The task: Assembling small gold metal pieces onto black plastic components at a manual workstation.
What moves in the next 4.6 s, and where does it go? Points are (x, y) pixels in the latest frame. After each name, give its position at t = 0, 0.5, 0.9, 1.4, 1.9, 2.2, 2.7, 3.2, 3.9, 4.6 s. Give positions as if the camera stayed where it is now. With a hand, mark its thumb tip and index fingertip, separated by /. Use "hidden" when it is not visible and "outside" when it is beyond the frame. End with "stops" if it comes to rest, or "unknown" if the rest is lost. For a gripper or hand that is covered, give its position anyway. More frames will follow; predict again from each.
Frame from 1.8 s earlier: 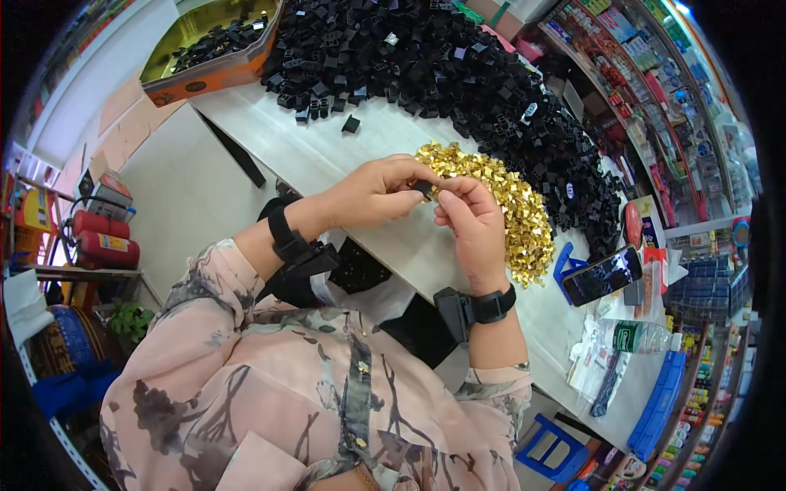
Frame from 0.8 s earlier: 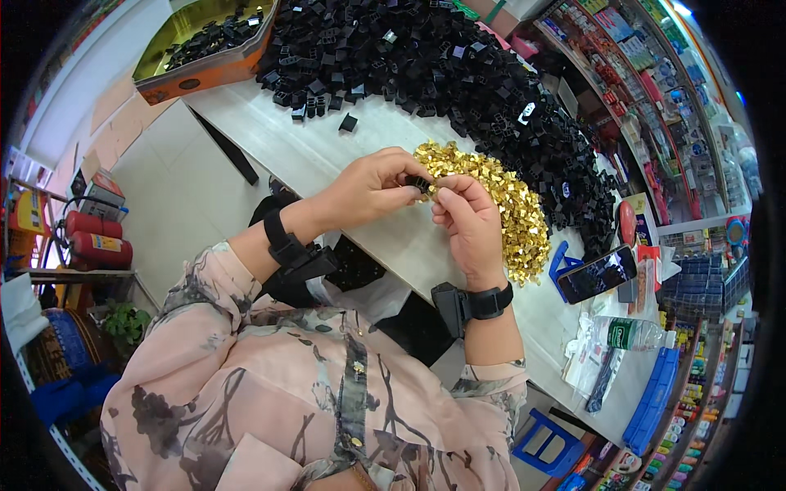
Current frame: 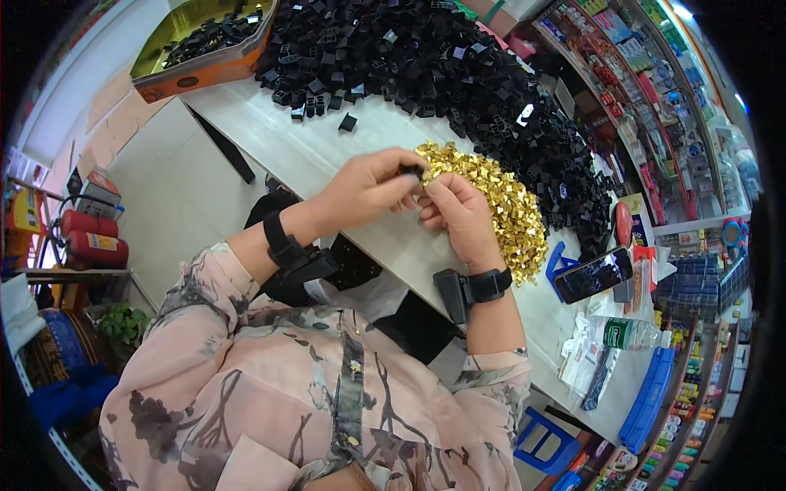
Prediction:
small black plastic housing: (411, 171) (401, 159) (415, 180) (419, 183) (414, 190) (411, 188) hidden hidden hidden hidden
small black plastic housing: (348, 124) (348, 124) (348, 124) (348, 124) (348, 124) (348, 124) (349, 118) (418, 183) (413, 191) (394, 160)
small gold metal piece: hidden (408, 187) (433, 185) (425, 189) hidden hidden hidden hidden hidden hidden
left hand: (414, 177)/(426, 161) (413, 172)/(415, 159) (412, 188)/(422, 170) (414, 194)/(427, 182) (409, 197)/(426, 184) (410, 199)/(428, 184) (345, 120)/(343, 116) (408, 197)/(418, 178) (409, 199)/(421, 182) (411, 171)/(409, 156)
right hand: (429, 186)/(425, 193) (414, 199)/(418, 190) (441, 185)/(438, 181) (438, 185)/(432, 191) (428, 193)/(424, 200) (426, 191)/(421, 197) (410, 202)/(417, 195) (437, 184)/(430, 182) (427, 193)/(425, 201) (418, 202)/(423, 190)

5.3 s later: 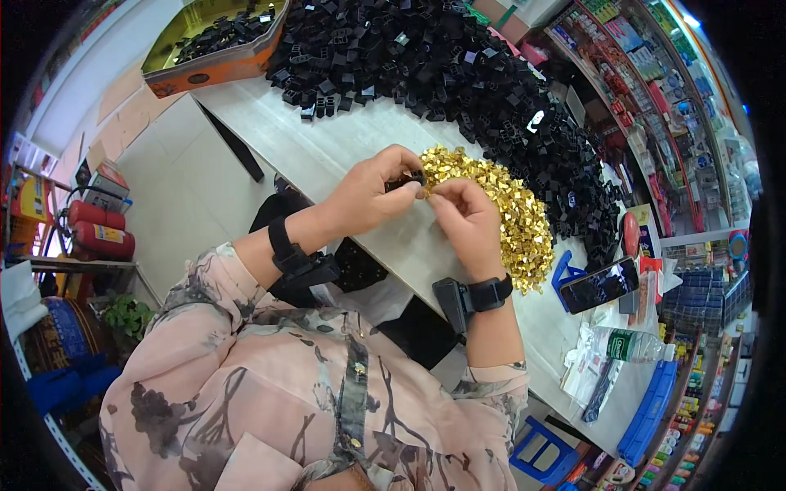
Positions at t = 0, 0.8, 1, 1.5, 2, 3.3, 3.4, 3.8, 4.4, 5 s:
small black plastic housing: (411, 179) (418, 192) (425, 198) hidden hidden hidden hidden hidden hidden hidden
small black plastic housing: hidden hidden hidden hidden (352, 128) (413, 192) (416, 193) (415, 198) (400, 172) (417, 193)
left hand: (413, 186)/(424, 171) (415, 200)/(430, 186) (421, 202)/(433, 187) (353, 110)/(346, 102) (350, 136)/(353, 121) (414, 202)/(427, 187) (411, 203)/(424, 188) (410, 204)/(425, 190) (415, 187)/(423, 170) (414, 201)/(425, 187)
right hand: (434, 200)/(434, 194) (436, 198)/(433, 204) (434, 200)/(432, 207) (439, 206)/(444, 195) (439, 207)/(443, 200) (432, 201)/(429, 192) (436, 196)/(433, 192) (429, 203)/(429, 207) (422, 217)/(426, 207) (447, 197)/(441, 191)

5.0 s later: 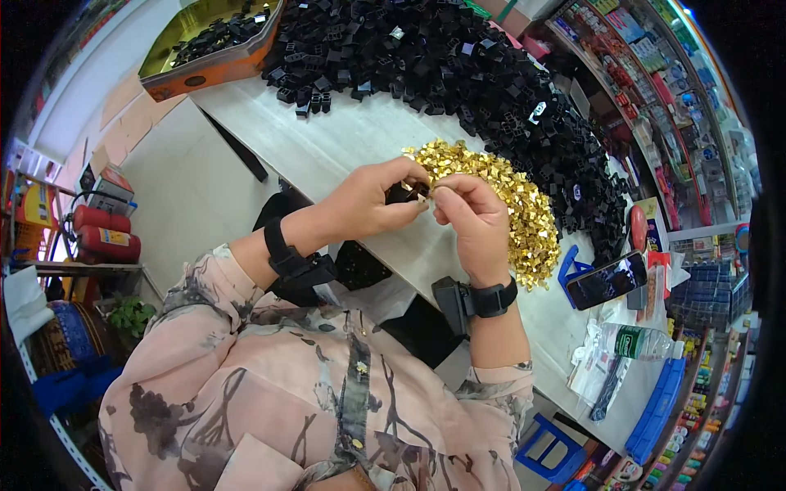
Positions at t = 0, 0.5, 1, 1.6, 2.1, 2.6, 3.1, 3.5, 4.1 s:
small black plastic housing: hidden hidden hidden hidden hidden (321, 126) (354, 123) (409, 185) (409, 192)
left hand: (414, 197)/(425, 182) (410, 197)/(422, 180) (408, 204)/(422, 188) (405, 206)/(412, 206) (359, 278)/(382, 258) (322, 135)/(323, 112) (350, 130)/(352, 111) (397, 191)/(401, 173) (401, 205)/(412, 190)
right hand: (446, 192)/(440, 185) (439, 193)/(434, 199) (433, 197)/(428, 205) (445, 192)/(442, 197) (433, 209)/(440, 200) (429, 205)/(436, 201) (438, 198)/(441, 194) (430, 204)/(429, 191) (429, 196)/(426, 194)

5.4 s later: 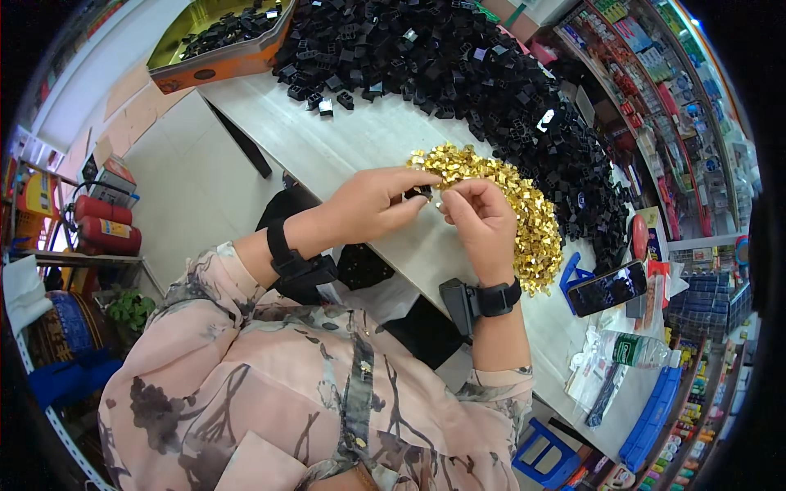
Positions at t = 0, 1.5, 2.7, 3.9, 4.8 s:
small black plastic housing: (325, 108) (325, 108) (325, 109) (430, 189) (426, 198)
left hand: (419, 202)/(434, 181) (415, 206)/(428, 186) (333, 119)/(325, 103) (429, 198)/(428, 181) (428, 206)/(442, 192)
right hand: (445, 198)/(447, 195) (448, 196)/(445, 184) (427, 211)/(432, 195) (450, 200)/(445, 195) (440, 198)/(440, 206)

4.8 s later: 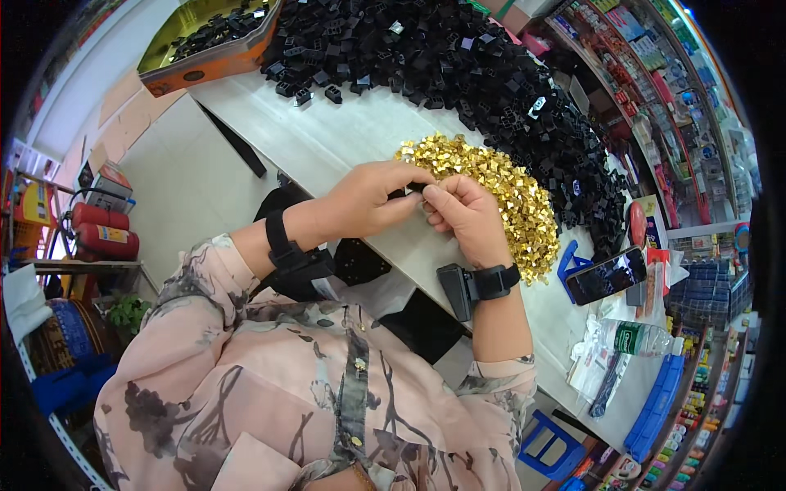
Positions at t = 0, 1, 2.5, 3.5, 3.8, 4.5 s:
small black plastic housing: (416, 188) (415, 187) (387, 141) hidden hidden hidden
left hand: (420, 196)/(433, 181) (418, 194)/(426, 174) (391, 139)/(400, 140) (446, 283)/(488, 265) (450, 298)/(503, 280) (448, 271)/(469, 268)
right hand: (431, 188)/(432, 197) (442, 185)/(442, 176) (428, 187)/(429, 175) (447, 160)/(457, 138) (438, 158)/(446, 131) (504, 136)/(493, 123)

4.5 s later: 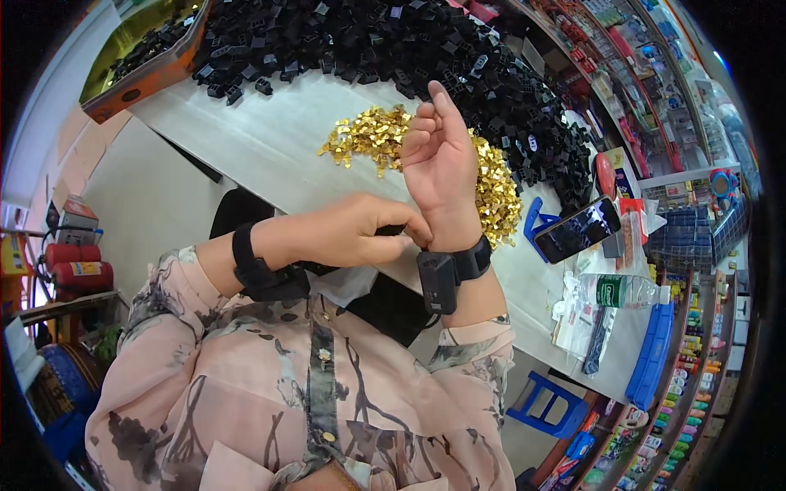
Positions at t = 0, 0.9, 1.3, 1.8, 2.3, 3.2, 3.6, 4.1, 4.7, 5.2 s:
left hand: (401, 247)/(424, 241) (423, 277)/(426, 264) (422, 250)/(426, 235) (388, 224)/(404, 204) (414, 265)/(420, 269) (409, 267)/(399, 276) (425, 254)/(423, 269) (430, 259)/(443, 261) (429, 287)/(435, 283) (431, 280)/(434, 275)
right hand: (444, 99)/(431, 88) (555, 114)/(521, 68) (532, 119)/(485, 70) (428, 99)/(414, 89) (203, 331)/(197, 317) (503, 98)/(421, 60) (542, 96)/(502, 55) (583, 111)/(572, 85) (608, 149)/(601, 121) (600, 154)/(597, 126)

